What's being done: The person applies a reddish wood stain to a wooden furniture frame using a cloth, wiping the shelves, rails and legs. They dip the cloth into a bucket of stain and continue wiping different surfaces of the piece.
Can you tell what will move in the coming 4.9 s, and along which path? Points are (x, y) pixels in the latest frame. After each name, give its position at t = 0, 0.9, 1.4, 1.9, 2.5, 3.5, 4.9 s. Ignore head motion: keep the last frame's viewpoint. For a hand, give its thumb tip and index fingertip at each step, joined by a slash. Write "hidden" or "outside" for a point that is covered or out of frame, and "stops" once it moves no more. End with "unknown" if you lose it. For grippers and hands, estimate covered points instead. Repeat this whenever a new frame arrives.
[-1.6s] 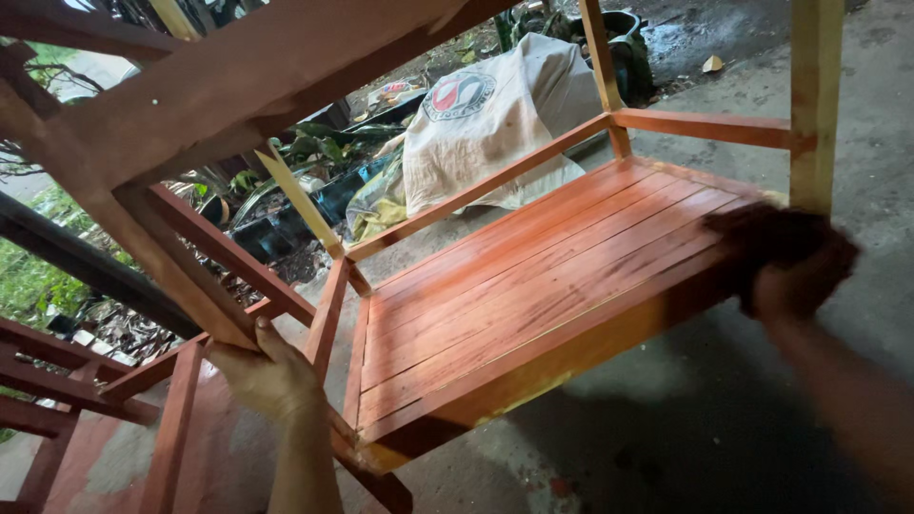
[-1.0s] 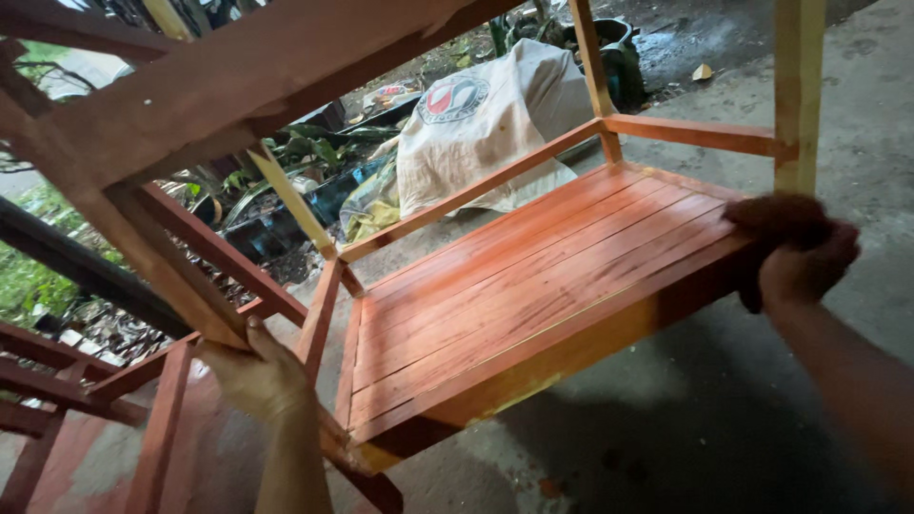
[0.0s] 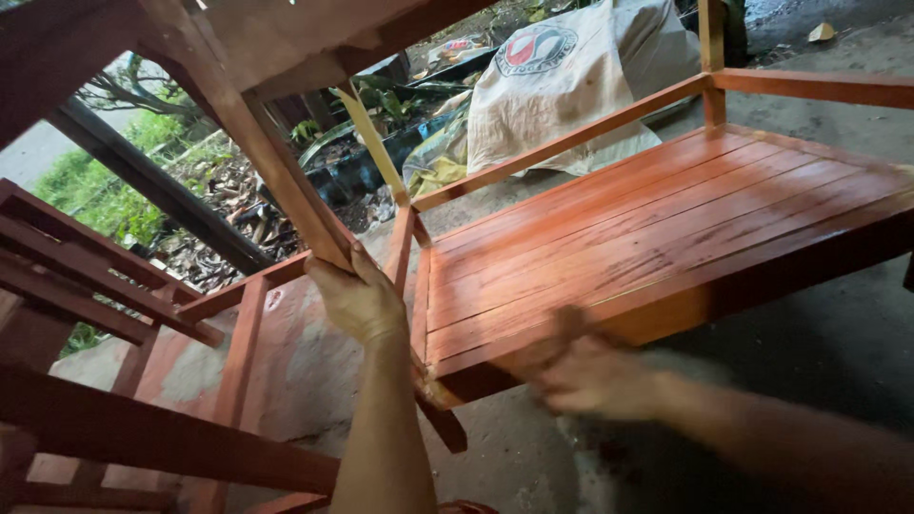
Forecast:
stain-soaked brown cloth: (550, 346) (536, 348) (856, 187) (856, 202) (637, 281) (426, 322) (333, 168)
left hand: (356, 242)/(325, 252) (360, 247)/(330, 257) (354, 255)/(320, 265) (350, 264)/(315, 273) (327, 248)/(316, 240) (345, 227)/(355, 227) (339, 244)/(345, 224)
right hand: (558, 409)/(549, 401) (564, 350)/(545, 334) (844, 201)/(872, 184) (861, 204)/(868, 199) (647, 296)/(649, 268) (424, 324)/(431, 313) (335, 211)/(339, 194)

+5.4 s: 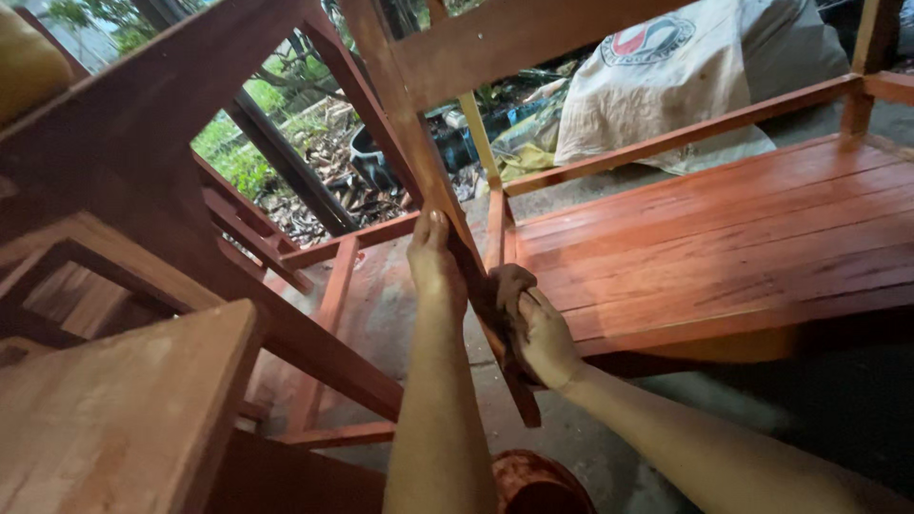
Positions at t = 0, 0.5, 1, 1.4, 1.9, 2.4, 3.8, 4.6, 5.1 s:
stain-soaked brown cloth: (510, 300) (524, 313) (529, 351) (542, 352) (529, 353) (575, 426) (586, 334) (728, 292) (894, 254)
left hand: (438, 212)/(440, 195) (436, 193)/(441, 178) (435, 184)/(441, 170) (433, 175)/(439, 162) (432, 174)/(436, 160) (433, 168)/(436, 153) (431, 168)/(437, 154) (423, 207)/(418, 196) (404, 202)/(391, 191)
right hand: (517, 318)/(506, 295) (533, 369)/(535, 344) (533, 369)/(510, 352) (523, 407)/(515, 388) (520, 395)/(507, 365) (550, 418)/(550, 406) (579, 346)/(578, 323) (750, 301)/(753, 290) (901, 263)/outside

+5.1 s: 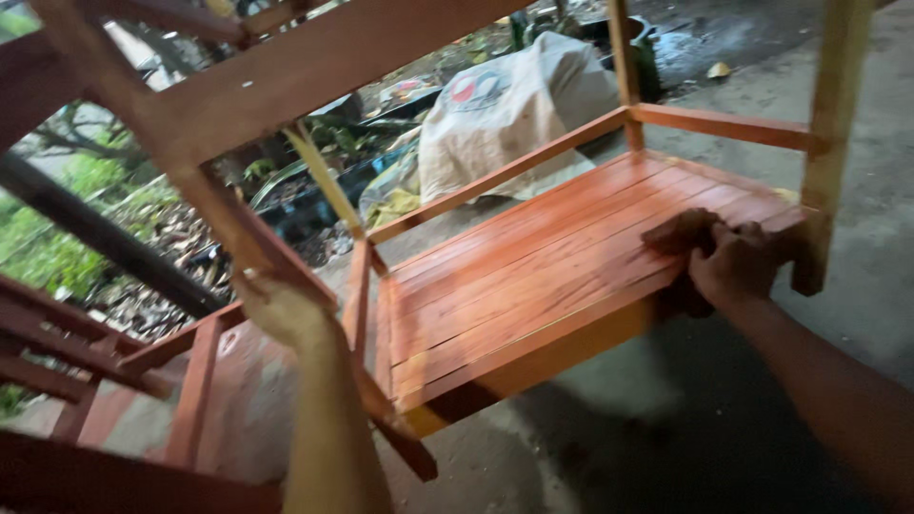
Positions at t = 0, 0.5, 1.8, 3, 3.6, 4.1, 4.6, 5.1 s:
stain-soaked brown cloth: (688, 240) (728, 227) (758, 213) (801, 232) (854, 150) (866, 207) (814, 275) (802, 274)
left hand: (252, 270)/(236, 261) (236, 287)/(225, 273) (286, 271)/(227, 314) outside outside outside outside outside
right hand: (694, 246)/(714, 233) (723, 235)/(752, 215) (747, 220)/(814, 183) (761, 231)/(815, 215) (854, 174)/(881, 146) (852, 188)/(871, 176) (842, 255)/(817, 257) (821, 261)/(836, 254)

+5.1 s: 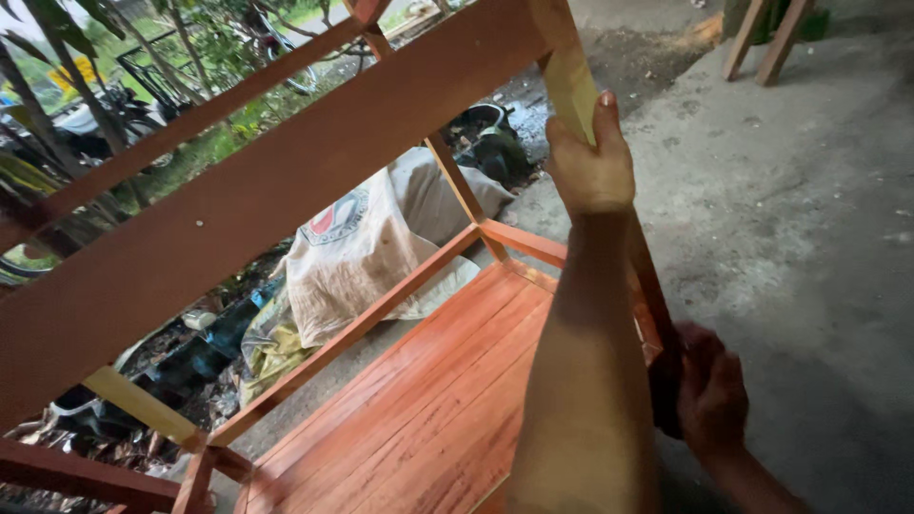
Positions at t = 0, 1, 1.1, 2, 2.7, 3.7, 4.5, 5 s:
stain-soaked brown cloth: (677, 371) (701, 434) (688, 405) (680, 410) (681, 422) (689, 381) (717, 332) (721, 323)
left hand: (605, 94)/(582, 112) (596, 87)/(572, 107) (596, 89)/(572, 108) (597, 80)/(576, 106) (608, 84)/(581, 106) (608, 86)/(586, 110) (691, 146)/(665, 155) (723, 208)/(675, 207)
right hand: (689, 358)/(700, 345) (696, 410)/(701, 402) (677, 407)/(683, 401) (659, 391)/(683, 392) (667, 408)/(668, 443) (715, 345)/(714, 346) (729, 306)/(720, 298) (743, 277)/(731, 264)

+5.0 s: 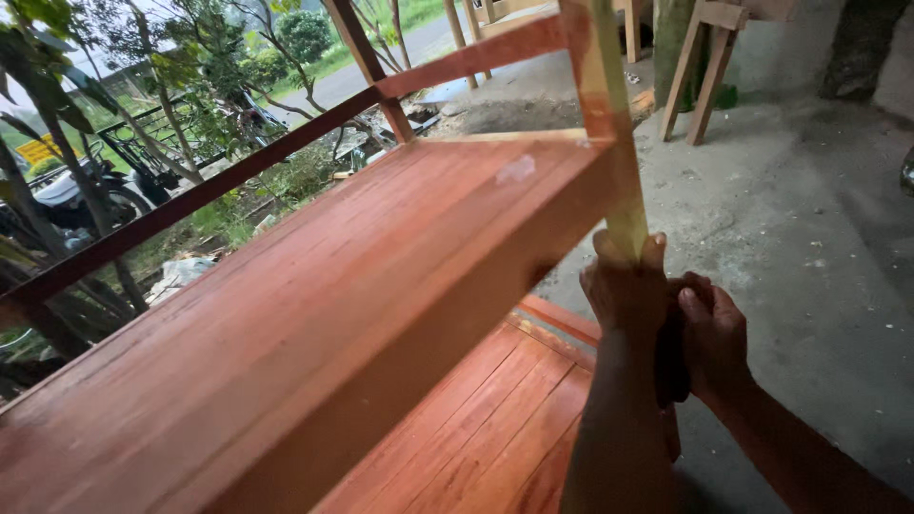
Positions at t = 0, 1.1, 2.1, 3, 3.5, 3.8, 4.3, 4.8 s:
stain-soaked brown cloth: (676, 340) (670, 323) (657, 266) (653, 278) (657, 329) (673, 382) (662, 426) (615, 411)
left hand: (659, 236)/(622, 239) (606, 306)/(596, 292) (663, 258)/(586, 247) (669, 292)/(652, 272) (667, 323)/(643, 303) (667, 360)/(642, 349) (630, 408)/(624, 398) (612, 408)/(588, 382)
right hand: (687, 297)/(677, 287) (682, 272)/(689, 260) (680, 232)/(662, 231) (668, 236)/(649, 233) (667, 256)/(650, 253) (654, 287)/(637, 286) stops

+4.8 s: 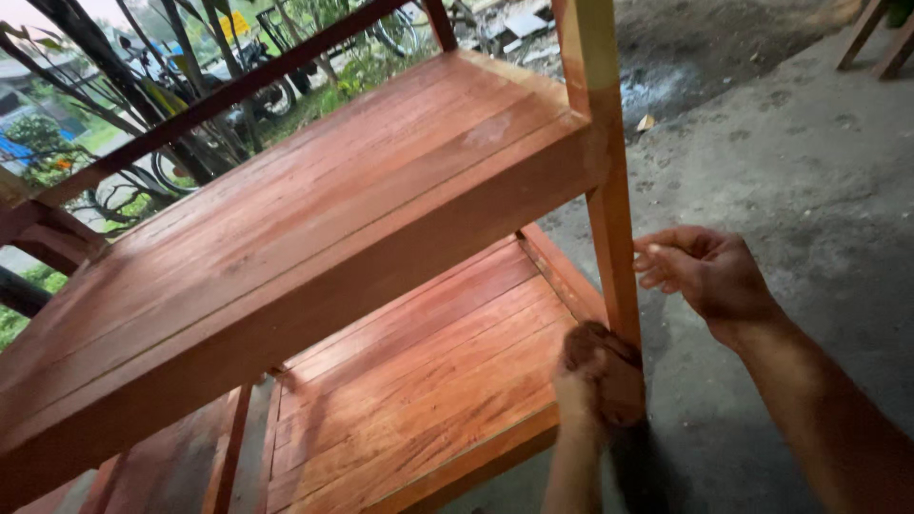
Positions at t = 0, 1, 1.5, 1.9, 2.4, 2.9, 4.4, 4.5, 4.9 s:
stain-soaked brown cloth: (604, 364) (623, 389) (623, 361) (615, 250) (626, 148) outside hidden hidden outside
left hand: (601, 360)/(587, 332) (612, 383)/(606, 352) (620, 341)/(596, 313) (629, 260)/(607, 228) (656, 218)/(665, 151) outside outside outside outside
right hand: (657, 250)/(641, 246) (669, 242)/(655, 240) (688, 230)/(672, 226) (689, 209)/(667, 202) (747, 90)/(718, 84) (748, 19)/(715, 15) outside outside unknown

